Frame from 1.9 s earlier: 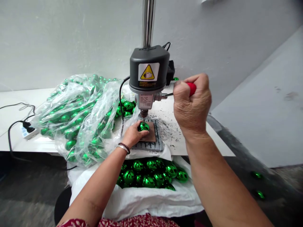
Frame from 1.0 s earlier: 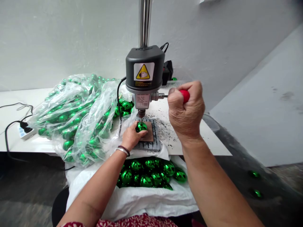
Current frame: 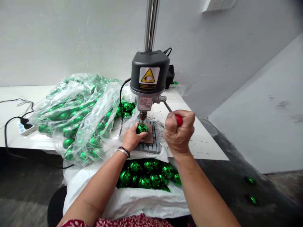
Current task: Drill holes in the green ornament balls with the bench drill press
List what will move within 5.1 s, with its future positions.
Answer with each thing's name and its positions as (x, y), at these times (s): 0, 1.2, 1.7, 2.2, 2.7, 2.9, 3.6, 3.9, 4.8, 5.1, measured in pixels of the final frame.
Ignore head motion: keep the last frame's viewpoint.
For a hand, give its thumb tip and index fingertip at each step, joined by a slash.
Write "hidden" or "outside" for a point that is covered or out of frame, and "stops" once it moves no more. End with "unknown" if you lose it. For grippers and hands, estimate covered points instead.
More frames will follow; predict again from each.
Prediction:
drill press lever with red knob: (178, 120) (190, 84) (191, 87) (189, 89) (189, 90) (189, 89) (190, 89) (190, 90) (189, 97) (188, 101)
shiny green ornament ball: hidden hidden hidden (114, 118) (135, 126) (136, 126) (140, 128) stops
left hand: (146, 133)/(142, 124) (117, 119)/(121, 113) (127, 119)/(129, 111) (114, 114)/(115, 111) (140, 128)/(136, 122) (141, 127)/(135, 122) (145, 132)/(140, 123) (146, 133)/(143, 123) (147, 133)/(143, 124) (147, 133)/(144, 125)
right hand: (169, 115)/(172, 115) (176, 79)/(181, 85) (177, 81)/(181, 88) (179, 81)/(180, 88) (178, 79)/(179, 88) (179, 79)/(178, 88) (178, 80)/(178, 88) (179, 80)/(179, 88) (177, 90)/(178, 96) (176, 93)/(178, 99)

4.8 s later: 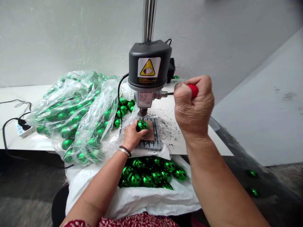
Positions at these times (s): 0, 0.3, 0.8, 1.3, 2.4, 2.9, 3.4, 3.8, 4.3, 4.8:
drill press lever with red knob: (193, 91) (191, 95) (187, 104) (183, 112) (193, 80) (193, 83) stops
shiny green ornament ball: hidden hidden hidden hidden hidden (115, 120) (130, 127) (133, 125) (139, 124) (141, 126)
left hand: (147, 131)/(143, 122) (148, 131)/(144, 122) (147, 131)/(143, 123) (146, 131)/(141, 123) (115, 124)/(118, 118) (118, 124)/(116, 115) (127, 125)/(128, 119) (138, 124)/(132, 121) (144, 126)/(137, 120) (146, 130)/(141, 120)
right hand: (179, 83)/(180, 90) (179, 87)/(180, 94) (177, 96)/(179, 101) (171, 109)/(174, 110) (181, 72)/(183, 80) (179, 74)/(183, 82) (179, 74)/(182, 82) (181, 73)/(184, 82) stops

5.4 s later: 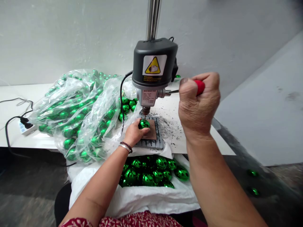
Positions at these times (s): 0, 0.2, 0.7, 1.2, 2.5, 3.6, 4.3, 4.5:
drill press lever with red knob: (199, 87) (199, 88) (196, 97) (189, 109) (198, 84) stops
shiny green ornament ball: hidden hidden hidden hidden hidden (117, 118) (135, 126) (137, 124)
left hand: (148, 129)/(143, 119) (148, 129)/(143, 120) (148, 129)/(143, 120) (148, 129)/(142, 119) (108, 132)/(112, 129) (120, 124)/(117, 113) (139, 124)/(137, 123) (142, 125)/(138, 122)
right hand: (186, 77)/(188, 86) (185, 78)/(187, 87) (184, 90)/(186, 94) (179, 101)/(182, 103) (181, 79)/(187, 82) (183, 80)/(186, 84) (186, 75)/(185, 84) (187, 75)/(185, 84)

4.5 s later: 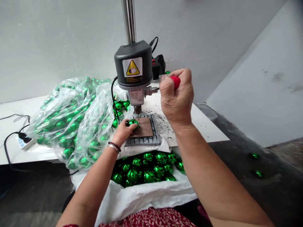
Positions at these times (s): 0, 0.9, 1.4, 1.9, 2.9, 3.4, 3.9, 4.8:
drill press lever with red knob: (175, 82) (177, 84) (183, 90) (181, 100) (181, 69) (183, 70) (186, 71) (179, 72)
shiny green ornament ball: (133, 124) (140, 124) (141, 125) (141, 125) (139, 130) (145, 162) stops
shiny green ornament ball: hidden hidden hidden hidden hidden hidden (112, 118) (133, 124)
left hand: (137, 124)/(133, 122) (144, 128)/(140, 119) (144, 129)/(142, 121) (144, 129)/(141, 123) (142, 135)/(140, 125) (111, 123)/(114, 119) (116, 121)/(113, 115) (138, 127)/(134, 122)
right hand: (164, 73)/(166, 81) (164, 75)/(166, 82) (164, 86)/(168, 90) (164, 95)/(166, 98) (165, 57)/(169, 70) unknown

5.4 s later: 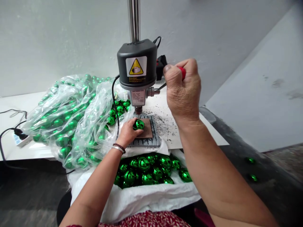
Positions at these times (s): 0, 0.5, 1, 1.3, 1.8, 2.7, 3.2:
drill press lever with red knob: (181, 73) (185, 75) (186, 91) (186, 96) (182, 105) (172, 53) (171, 52)
shiny green ornament ball: (139, 125) (140, 125) (140, 125) (140, 126) (140, 125) (135, 149) (128, 179)
white sack of green ornaments: (139, 185) (139, 185) (139, 185) (139, 185) (139, 185) (139, 185) (138, 191)
left hand: (141, 130)/(138, 119) (143, 129)/(140, 120) (143, 129)/(140, 121) (143, 129)/(139, 121) (143, 129)/(138, 120) (135, 160)/(138, 142) (124, 212)/(124, 179)
right hand: (165, 65)/(173, 75) (168, 67)/(172, 78) (169, 84)/(172, 90) (169, 88)/(171, 95) (167, 99)/(168, 102) (166, 44)/(163, 60) (186, 156)/(191, 158)

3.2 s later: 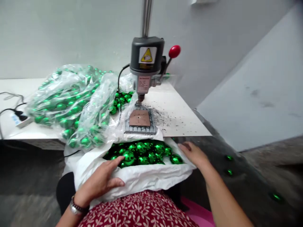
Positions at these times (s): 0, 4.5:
white sack of green ornaments: (136, 168) (128, 176)
left hand: (125, 181)/(124, 158) (90, 162)/(93, 144)
right hand: (178, 142)/(182, 145) (182, 161)/(183, 163)

